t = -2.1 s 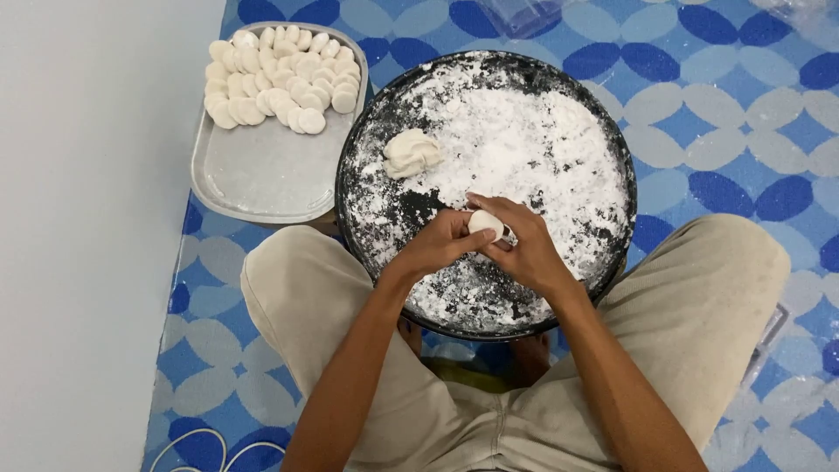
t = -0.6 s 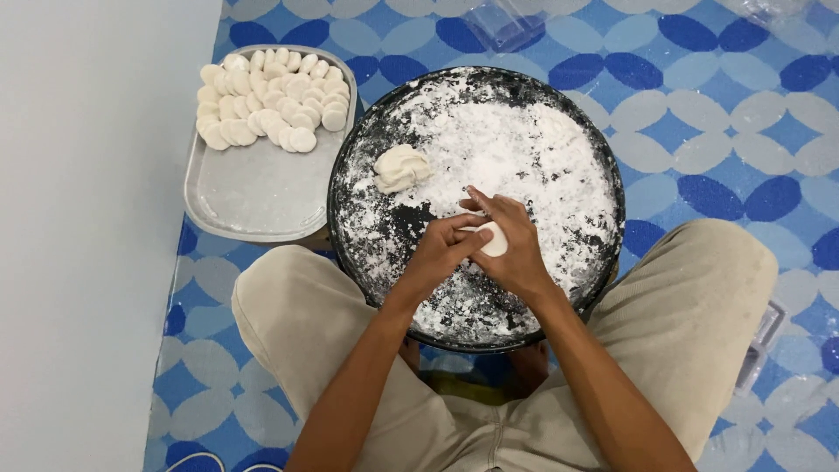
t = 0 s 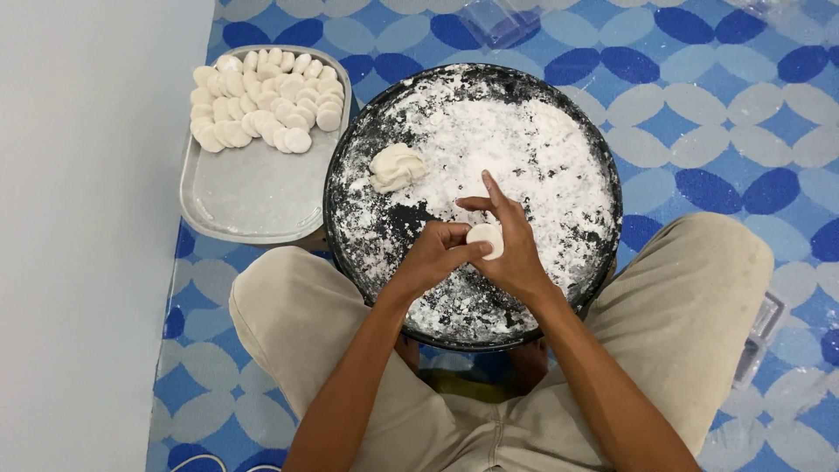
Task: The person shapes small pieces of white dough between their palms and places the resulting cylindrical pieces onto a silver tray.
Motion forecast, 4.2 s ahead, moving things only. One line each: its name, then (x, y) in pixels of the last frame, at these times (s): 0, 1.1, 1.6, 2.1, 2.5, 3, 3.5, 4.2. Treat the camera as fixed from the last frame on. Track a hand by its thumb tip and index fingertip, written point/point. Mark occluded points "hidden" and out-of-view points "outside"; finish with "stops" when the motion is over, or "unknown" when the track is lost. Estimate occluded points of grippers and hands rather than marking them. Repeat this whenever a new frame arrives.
left hand: (486, 247)/(486, 253) (480, 233)/(485, 240) (484, 248)/(492, 245) (479, 251)/(492, 259) (486, 230)/(498, 233) (482, 250)/(491, 239) (471, 230)/(488, 234) (471, 222)/(478, 214)
right hand: (455, 242)/(484, 176) (449, 254)/(455, 199) (455, 247)/(461, 192) (451, 269)/(456, 202) (465, 238)/(473, 189) (458, 249)/(464, 190) (449, 253)/(460, 191) (456, 243)/(467, 187)

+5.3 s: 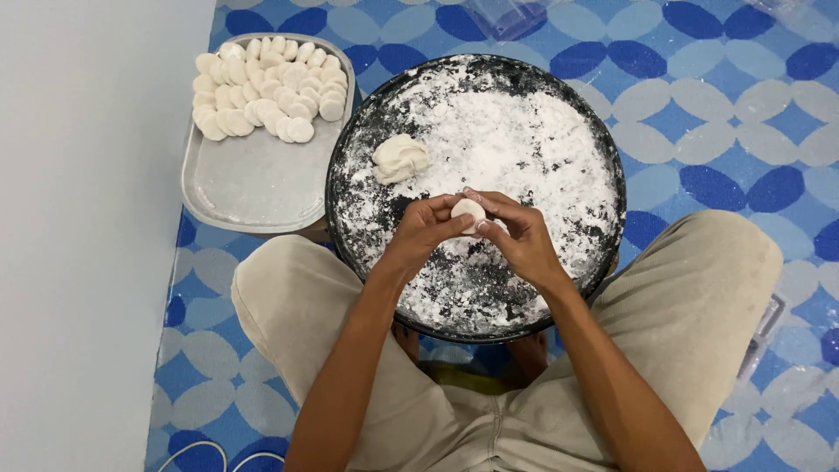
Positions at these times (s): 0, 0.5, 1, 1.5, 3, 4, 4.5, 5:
small white dough disc: (468, 215) (467, 212) (476, 208) (481, 210) stops
left hand: (474, 217)/(478, 203) (460, 202)/(466, 194) (469, 206)/(462, 191) (489, 253)/(490, 218) (485, 240)/(487, 213) (519, 254)/(484, 205) (490, 240)/(477, 208) (475, 218)/(476, 209)
right hand: (471, 227)/(465, 197) (472, 222)/(473, 198) (491, 212)/(489, 204) (522, 228)/(518, 218) (515, 228)/(514, 212) (523, 213)/(522, 191) (500, 226)/(503, 207) (494, 223)/(499, 208)

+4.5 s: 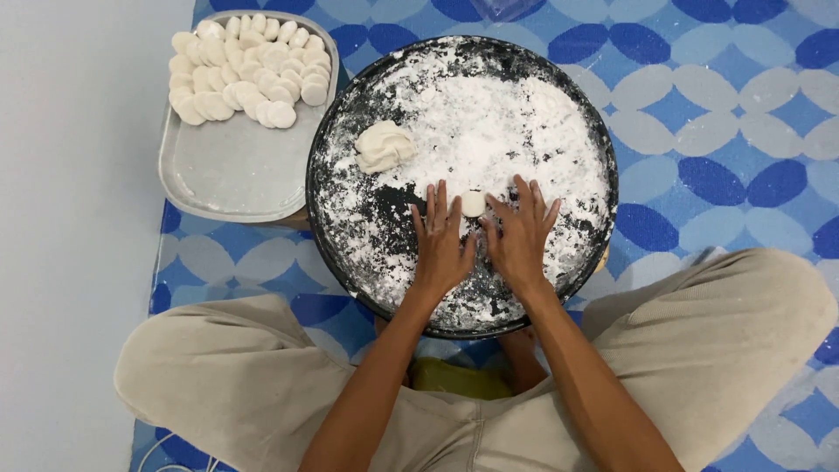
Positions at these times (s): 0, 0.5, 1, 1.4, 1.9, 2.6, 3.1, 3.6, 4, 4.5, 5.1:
small white dough disc: (473, 203) (472, 204) (473, 203) (473, 203) (469, 201) (495, 172) (494, 169) (491, 168) (492, 168) (493, 172) (495, 176)
left hand: (475, 235)/(461, 200) (460, 211)/(461, 201) (462, 210)/(462, 202) (465, 215)/(465, 198) (468, 213)/(459, 198) (473, 216)/(469, 198) (465, 218)/(460, 195) (464, 214)/(459, 193) (462, 208)/(459, 194) stops
right hand: (485, 220)/(488, 200) (480, 217)/(485, 200) (479, 218)/(484, 200) (478, 216)/(483, 201) (483, 211)/(480, 195) (512, 163)/(535, 136) (468, 221)/(477, 184) (468, 211)/(473, 172) (463, 210)/(473, 168) (489, 181)/(490, 161) (493, 184)/(495, 171)

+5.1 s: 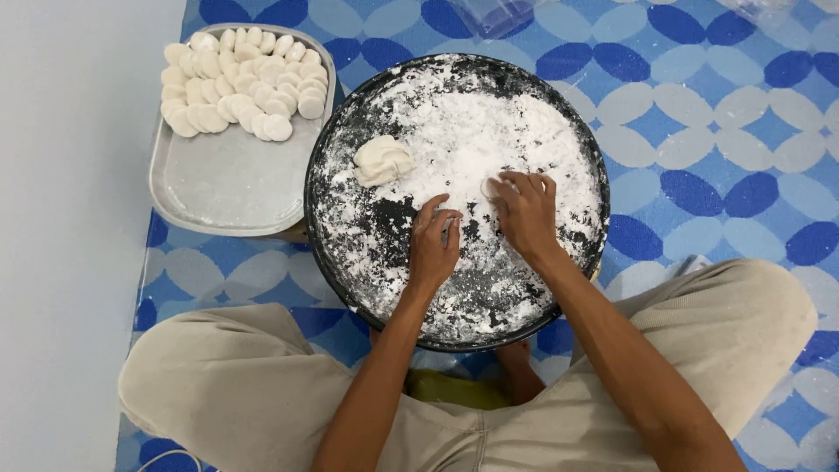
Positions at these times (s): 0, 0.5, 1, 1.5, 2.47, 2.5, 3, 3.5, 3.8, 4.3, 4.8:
left hand: (454, 219)/(460, 218) (453, 219)/(461, 218) (457, 217)/(456, 208) (456, 216)/(455, 205) (457, 220)/(446, 198) (457, 220)/(446, 198) (459, 217)/(452, 199) (458, 217)/(457, 206) stops
right hand: (490, 197)/(491, 185) (525, 175)/(522, 159) (468, 243)/(459, 206) (499, 189)/(516, 163) (454, 242)/(452, 204) (452, 247)/(445, 213) (460, 237)/(453, 205) (491, 204)/(489, 178) (485, 192)/(491, 183) (493, 189)/(508, 153) (483, 187)/(509, 144)

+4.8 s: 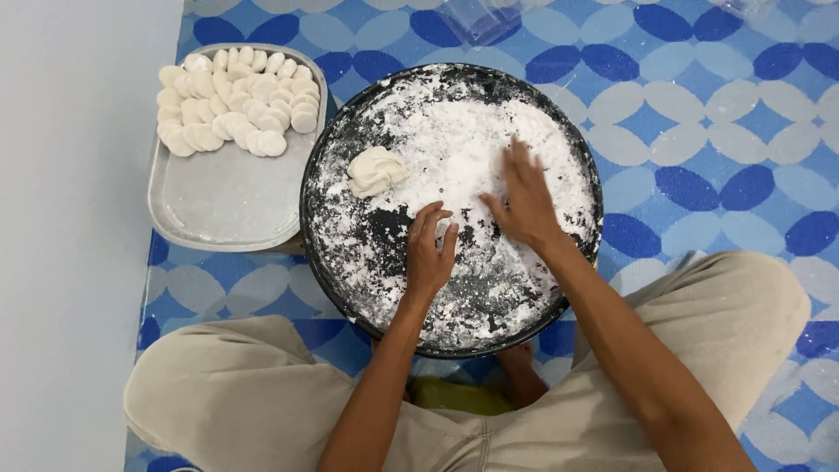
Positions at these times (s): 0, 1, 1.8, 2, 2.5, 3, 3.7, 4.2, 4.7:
small white dough disc: hidden hidden (502, 171) (500, 171) (496, 173) (491, 174) (403, 192) (353, 174) (299, 128)
left hand: (453, 223)/(452, 215) (454, 225)/(449, 213) (455, 222)/(451, 209) (457, 223)/(451, 212) (461, 230)/(453, 218) (438, 229)/(450, 221) (381, 181)/(390, 175) (338, 186)/(342, 186) (305, 196)/(282, 182)
right hand: (475, 192)/(500, 148) (451, 212)/(467, 172) (458, 220)/(477, 182) (453, 213)/(491, 174) (461, 203)/(470, 167) (483, 177)/(490, 164) (413, 187)/(409, 174) (360, 182)/(366, 179) (311, 128)/(308, 119)

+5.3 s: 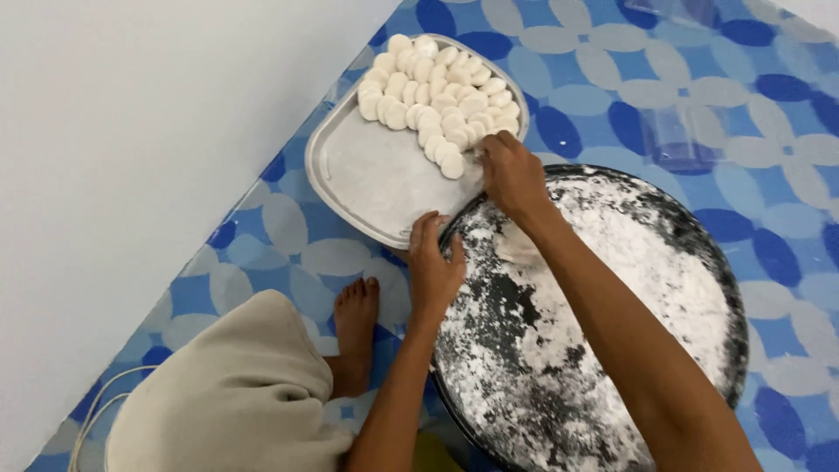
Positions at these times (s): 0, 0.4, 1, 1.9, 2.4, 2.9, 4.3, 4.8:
small white dough piece: hidden hidden hidden hidden (548, 311) hidden (541, 267) (573, 290)
left hand: (455, 235)/(450, 217) (504, 261)/(505, 229) (522, 262)/(552, 225) (518, 259)/(549, 231) (522, 265)/(553, 231) (621, 295)/(634, 270) (540, 268)/(558, 243) (541, 261)/(558, 240)
right hand: (485, 158)/(482, 149) (539, 259)/(550, 235) (540, 267)/(550, 248) (559, 291)/(542, 256) (543, 340)/(547, 289) (658, 342)/(662, 308) (543, 253)/(536, 280) (579, 292)/(558, 306)

